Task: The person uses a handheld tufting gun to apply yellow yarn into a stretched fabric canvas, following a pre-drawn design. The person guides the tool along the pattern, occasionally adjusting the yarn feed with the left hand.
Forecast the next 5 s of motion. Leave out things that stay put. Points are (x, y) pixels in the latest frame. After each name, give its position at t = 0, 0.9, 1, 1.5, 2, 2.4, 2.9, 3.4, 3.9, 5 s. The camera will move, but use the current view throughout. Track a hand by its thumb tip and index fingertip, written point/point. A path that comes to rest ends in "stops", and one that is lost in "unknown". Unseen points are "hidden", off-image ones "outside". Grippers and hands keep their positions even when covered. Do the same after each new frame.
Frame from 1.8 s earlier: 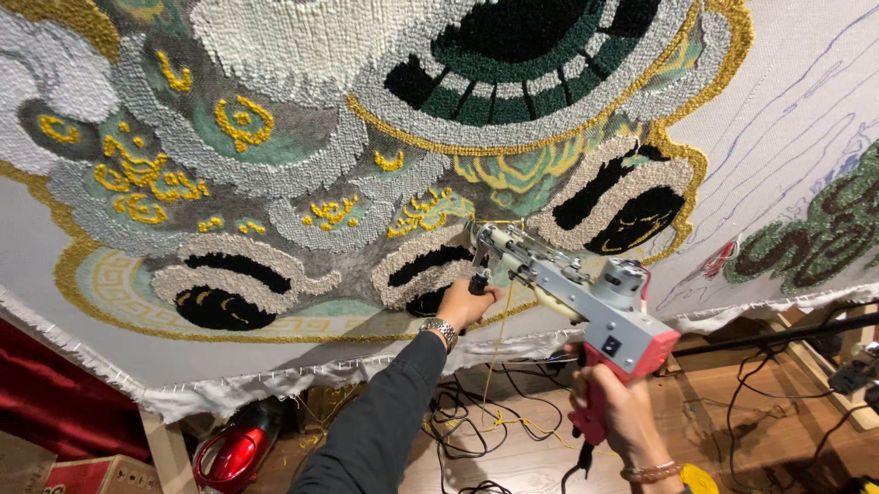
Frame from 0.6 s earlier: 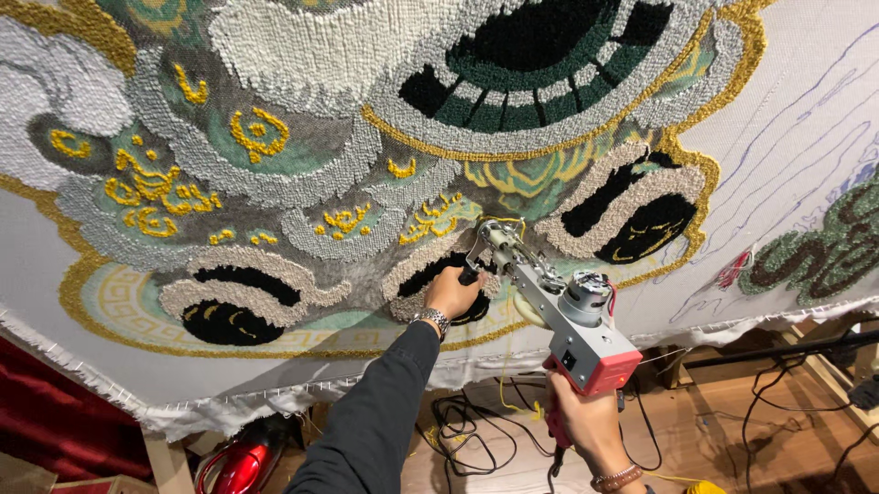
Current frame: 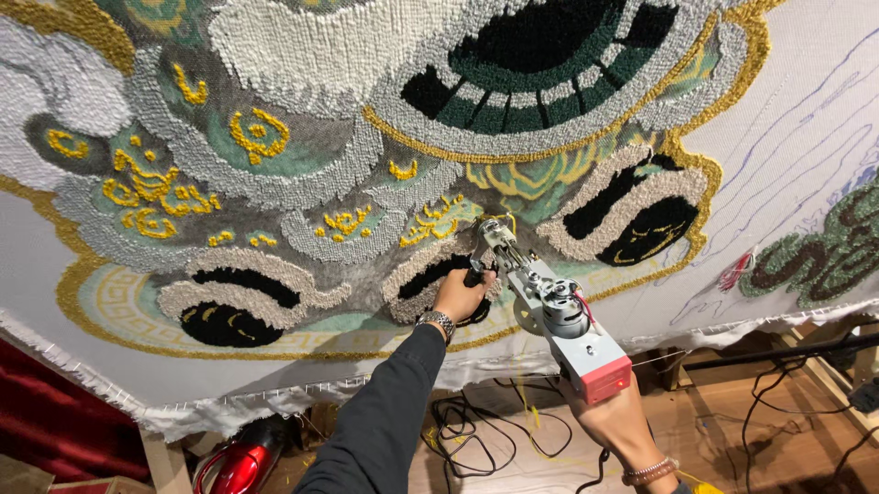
grey and pink tufting gun: (556, 318) (648, 320) (646, 318) (651, 322) (629, 320) (627, 315) (631, 320) (625, 311) (614, 303) (569, 314)
yellow yarn strand: (522, 395) (526, 391) (542, 366) (538, 370) (518, 371) (520, 370) (522, 373) (522, 371) (519, 364) hidden
left hand: (493, 276)/(484, 284) (553, 298)/(543, 288) (556, 299)/(543, 285) (556, 307)/(547, 313) (533, 320)/(534, 325) (534, 318)/(523, 326) (540, 323)/(540, 325) (542, 318)/(535, 321) (530, 310)/(526, 309) (489, 271)/(475, 282)
right hand: (563, 382)/(568, 351) (671, 397)/(640, 377) (667, 398)/(635, 377) (671, 400)/(639, 376) (654, 396)/(623, 378) (646, 391)/(616, 374) (652, 396)/(620, 377) (644, 389)/(613, 371) (634, 378)/(605, 361) (556, 378)/(552, 369)

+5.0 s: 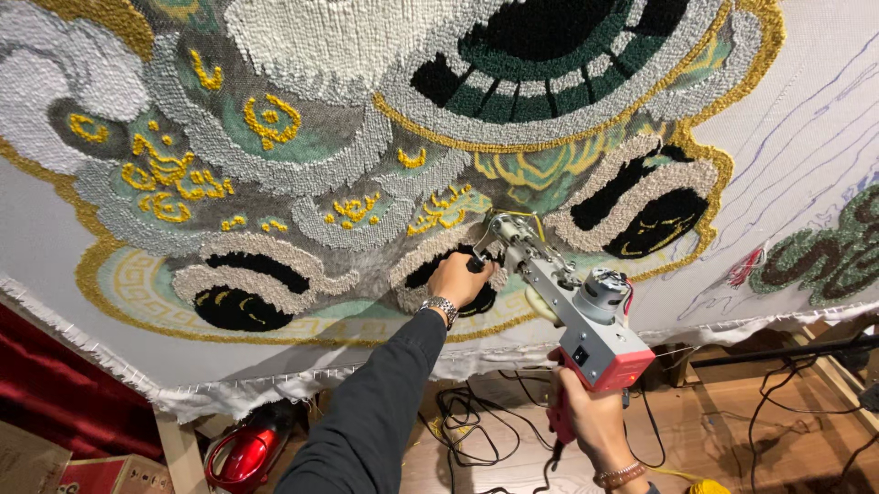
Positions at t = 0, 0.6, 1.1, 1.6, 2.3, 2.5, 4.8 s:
grey and pink tufting gun: (574, 309) (554, 310) (601, 310) (665, 307) (517, 322) (490, 330) (553, 334)
yellow yarn strand: hidden (543, 375) (525, 359) (548, 362) (481, 393) (446, 388) outside
left hand: (495, 265)/(481, 276) (500, 268)/(483, 279) (534, 286)/(530, 278) (560, 281)/(564, 285) (434, 326)/(439, 330) (410, 336)/(404, 338) (484, 322)/(484, 338)
right hand: (559, 372)/(556, 363) (566, 383)/(573, 361) (624, 390)/(635, 352) (694, 386)/(682, 378) (544, 277)/(540, 250) (514, 279)/(511, 237) outside

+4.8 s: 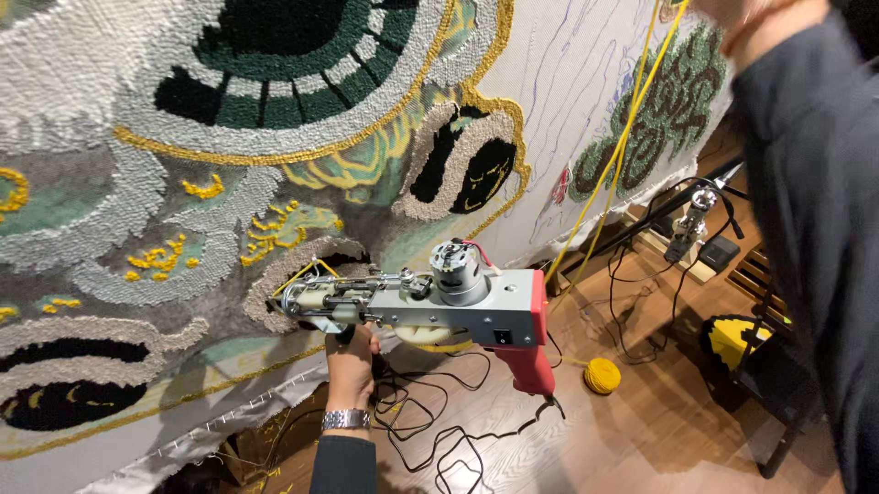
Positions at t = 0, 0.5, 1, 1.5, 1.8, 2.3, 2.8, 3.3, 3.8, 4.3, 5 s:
grey and pink tufting gun: (429, 307) (429, 277) (451, 279) (434, 303) (459, 261) (505, 242) (548, 252) (534, 242) (523, 236) stops
yellow yarn strand: (625, 137) (391, 360) (322, 289) (303, 316) (322, 267) (436, 347) (442, 360) (442, 333) stops
left hand: (362, 322)/(367, 336) (362, 315)/(363, 317) (381, 319)/(382, 320) (363, 341)/(359, 339) (383, 296)/(385, 304) (427, 289)/(430, 288) (447, 291)/(445, 306) (442, 263)/(445, 267) (437, 259)/(437, 272) (439, 252)/(435, 270) (445, 256)/(438, 273)
right hand: outside (567, 284)/(555, 268) (589, 322)/(572, 314) (585, 295)/(565, 296) (584, 283)/(556, 285) (560, 263)/(552, 267) (592, 282)/(587, 280) (567, 273)/(568, 274) (554, 266)/(556, 266) stops

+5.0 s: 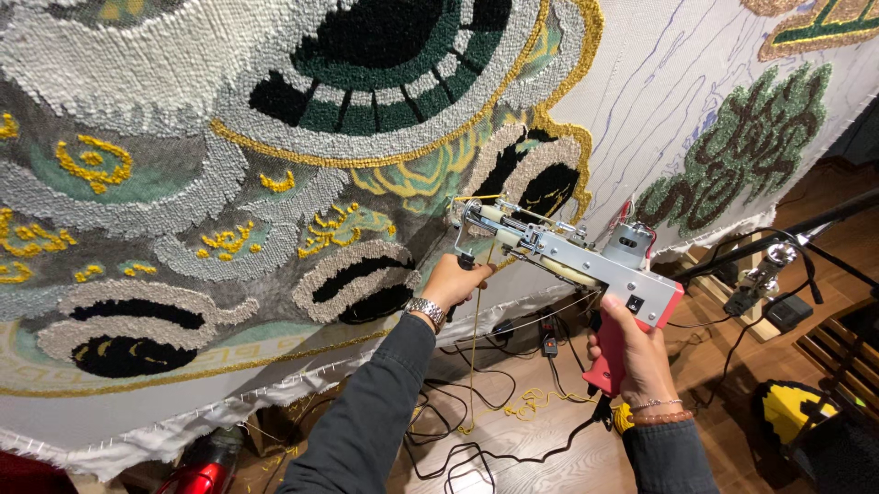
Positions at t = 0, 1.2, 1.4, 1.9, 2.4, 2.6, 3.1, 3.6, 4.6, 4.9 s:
grey and pink tufting gun: (580, 261) (542, 248) (526, 252) (521, 247) (526, 249) (543, 253) (587, 271) (578, 270) (569, 261) (552, 251)
yellow yarn strand: (475, 343) (475, 318) (472, 314) (466, 311) (466, 365) (457, 356) (480, 326) (489, 330) (481, 324) (476, 315)
left hand: (491, 268)/(482, 284) (463, 240)/(451, 253) (450, 236)/(436, 243) (442, 235)/(431, 239) (445, 235)/(432, 239) (468, 239)/(459, 239) (506, 259)/(503, 266) (498, 265)/(497, 273) (492, 263)/(491, 266) (480, 247)/(470, 262)
right hand: (609, 300)/(610, 302) (547, 295)/(549, 301) (526, 306)/(531, 302) (522, 308)/(527, 308) (526, 309)/(531, 309) (547, 308)/(550, 312) (609, 328)/(587, 324) (602, 329)/(577, 326) (588, 318)/(564, 317) (562, 307)/(547, 307)

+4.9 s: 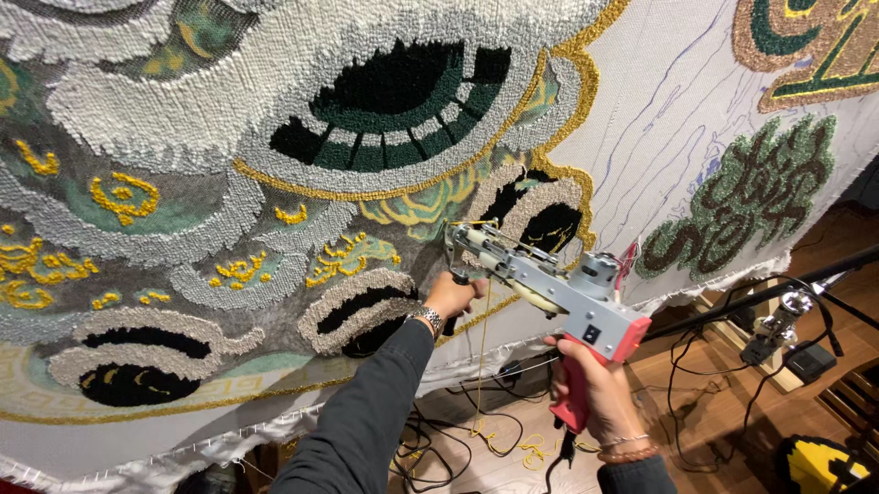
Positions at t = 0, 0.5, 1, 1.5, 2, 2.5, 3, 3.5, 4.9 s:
grey and pink tufting gun: (556, 290) (537, 286) (539, 289) (560, 297) (589, 309) (581, 310) (579, 323) (548, 337) (530, 332)
yellow yarn strand: (482, 350) (480, 343) (480, 350) (483, 351) (495, 363) (492, 369) (478, 376) (448, 395) (437, 392)
left hand: (486, 282)/(477, 297) (462, 271)/(453, 281) (463, 271)/(454, 278) (492, 276)/(489, 269) (513, 302)/(509, 307) (511, 302)/(509, 310) (483, 321)/(488, 317) (456, 333)/(455, 332) (440, 332)/(438, 339)
right hand: (564, 344)/(550, 344) (530, 341)/(529, 348) (532, 342)/(534, 350) (567, 353)/(555, 351) (609, 369)/(584, 366) (605, 373)/(581, 371) (601, 385)/(575, 383) (572, 398)/(548, 395) (546, 392)/(527, 392)

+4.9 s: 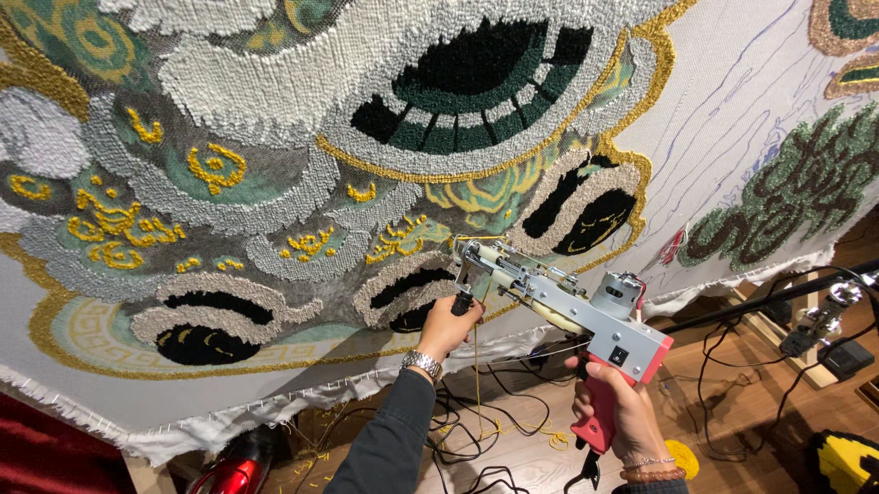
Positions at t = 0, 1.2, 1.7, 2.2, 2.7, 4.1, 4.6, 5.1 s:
grey and pink tufting gun: (574, 309) (527, 282) (518, 282) (514, 285) (563, 291) (581, 298) (582, 296) (545, 281)
yellow yarn strand: (477, 364) (485, 347) (507, 370) (492, 374) (472, 384) (487, 368) (485, 368) (482, 349)
left hand: (481, 306)/(478, 313) (447, 267)/(439, 274) (448, 262)/(440, 270) (447, 261)/(438, 274) (494, 280)/(490, 269) (489, 303)/(496, 306) (491, 300)/(488, 308) (468, 276)/(464, 287)
right hand: (593, 366)/(571, 365) (540, 337)/(549, 308) (549, 338)/(554, 322) (546, 346)/(552, 323) (585, 350)/(591, 319) (606, 349)/(607, 362) (604, 347)/(604, 360) (557, 332)/(555, 323)

